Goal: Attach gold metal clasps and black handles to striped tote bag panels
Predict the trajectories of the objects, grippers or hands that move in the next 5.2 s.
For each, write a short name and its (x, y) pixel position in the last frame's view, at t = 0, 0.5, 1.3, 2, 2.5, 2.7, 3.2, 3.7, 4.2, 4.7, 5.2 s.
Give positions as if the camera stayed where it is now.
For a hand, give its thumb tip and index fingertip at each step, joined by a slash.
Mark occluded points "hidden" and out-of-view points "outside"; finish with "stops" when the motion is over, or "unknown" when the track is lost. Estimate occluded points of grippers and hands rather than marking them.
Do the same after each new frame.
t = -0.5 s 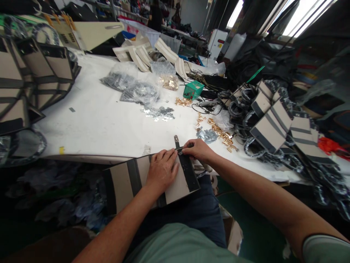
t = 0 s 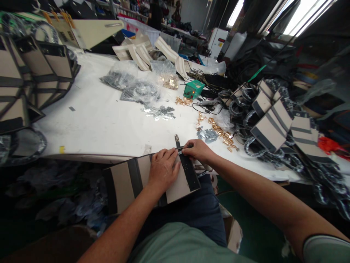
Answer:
striped tote bag panel with handles: (153, 181) (153, 182) (160, 175) (158, 177) (158, 176) (156, 179) (158, 179) (158, 181) (157, 183) (154, 183) (154, 184)
small pressing hand tool: (206, 167) (205, 159) (202, 146) (198, 143) (194, 135) (194, 136) (193, 140) (192, 141) (187, 140) (193, 143) (196, 150)
left hand: (179, 162)/(179, 151) (179, 155)/(181, 152) (177, 151)/(180, 152) (179, 152)/(181, 152) (178, 152)/(180, 151) stops
right hand: (183, 153)/(184, 151) (183, 152)/(183, 151) (200, 126)/(200, 133) (211, 124)/(208, 135) (183, 128)/(187, 139) (183, 129)/(188, 141) (190, 125)/(193, 140) (184, 129)/(190, 142) (178, 134)/(184, 146) (186, 132)/(191, 145) (186, 149)/(189, 153)

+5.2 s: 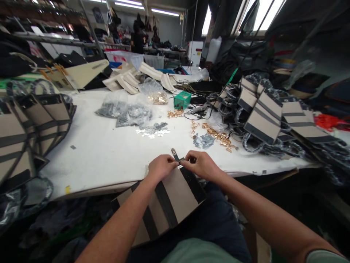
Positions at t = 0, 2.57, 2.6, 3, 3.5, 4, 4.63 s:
striped tote bag panel with handles: (160, 204) (168, 195) (165, 198) (162, 198) (160, 198) (160, 200) (156, 187)
small pressing hand tool: (192, 161) (212, 162) (210, 161) (194, 169) (189, 171) (194, 174) (196, 169)
oblong silver backing plate: (180, 166) (189, 164) (187, 164) (182, 165) (182, 166) (183, 167) (178, 167)
square silver backing plate: hidden (201, 169) (201, 169) (190, 180) (189, 180) (190, 181) hidden
left hand: (176, 163)/(173, 165) (198, 205)/(201, 185) (193, 207)/(196, 185) (192, 212)/(194, 186) (193, 212)/(194, 185) (194, 212)/(194, 185) (185, 186)/(188, 184)
right hand: (182, 163)/(187, 165) (202, 169)/(199, 166) (202, 169)/(199, 166) (192, 178)/(185, 178) (189, 175)/(185, 177) (191, 177)/(187, 177) (192, 179)/(186, 178)

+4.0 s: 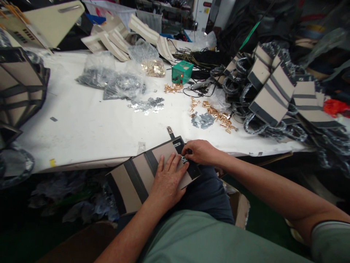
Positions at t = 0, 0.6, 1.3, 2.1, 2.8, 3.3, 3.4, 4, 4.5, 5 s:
striped tote bag panel with handles: (153, 175) (148, 162) (155, 169) (155, 170) (152, 174) (149, 175) (148, 175) (150, 174) (152, 173) (148, 176)
small pressing hand tool: (189, 151) (191, 146) (193, 140) (191, 146) (188, 146) (180, 152) (182, 149) (185, 157) (189, 155) (180, 162)
left hand: (186, 185)/(188, 162) (179, 163)/(182, 161) (178, 176)/(184, 161) (185, 184)/(187, 160) (184, 185)/(187, 160) (183, 184)/(185, 161) (183, 185)/(186, 161) (184, 184)/(184, 162) stops
right hand: (185, 155)/(182, 154) (186, 157)/(180, 155) (186, 143)/(185, 145) (200, 127)/(198, 139) (177, 138)/(183, 153) (166, 150)/(180, 160) (171, 145)/(182, 158) (189, 139)/(193, 152) (190, 140)/(193, 153) (166, 161)/(179, 169)

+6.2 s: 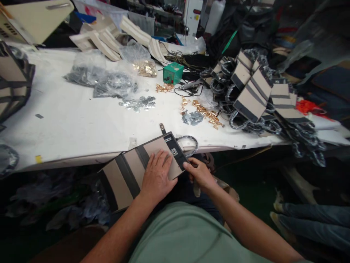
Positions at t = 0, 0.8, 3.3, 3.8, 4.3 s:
striped tote bag panel with handles: (143, 171) (283, 177) (209, 153) (205, 150) (201, 147)
small pressing hand tool: (194, 167) hidden (202, 144) (198, 144) (195, 144)
oblong silver backing plate: (168, 139) (209, 196) (170, 151) hidden hidden
square silver backing plate: (174, 152) (275, 152) hidden hidden hidden

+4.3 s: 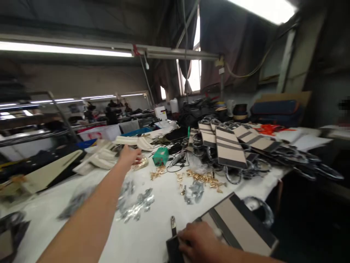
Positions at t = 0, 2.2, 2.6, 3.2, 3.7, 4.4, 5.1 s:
striped tote bag panel with handles: (224, 234) outside (225, 250) (224, 251) (226, 252) (222, 250) (222, 251)
small pressing hand tool: (217, 233) (188, 219) (222, 242) (222, 241) (224, 239) (206, 211) (195, 193)
right hand: (182, 251)/(185, 246) (172, 226)/(172, 220) (189, 259)/(184, 247) (190, 261)/(184, 247) (189, 255)/(186, 247) (183, 240)/(184, 237) (195, 197)/(194, 196)

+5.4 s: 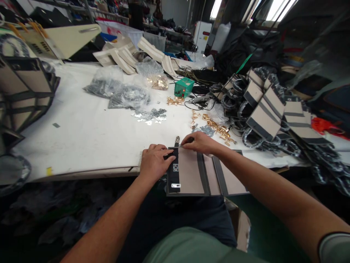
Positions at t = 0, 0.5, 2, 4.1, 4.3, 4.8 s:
small pressing hand tool: (190, 140) (182, 146) (196, 134) (176, 144) (173, 145) (182, 142)
oblong silver backing plate: (180, 146) (175, 153) (176, 153) hidden hidden hidden
right hand: (185, 146)/(182, 147) (178, 152)/(176, 153) (184, 135)/(186, 140) (163, 142)/(172, 153) (161, 144)/(172, 153) (176, 136)/(180, 151)

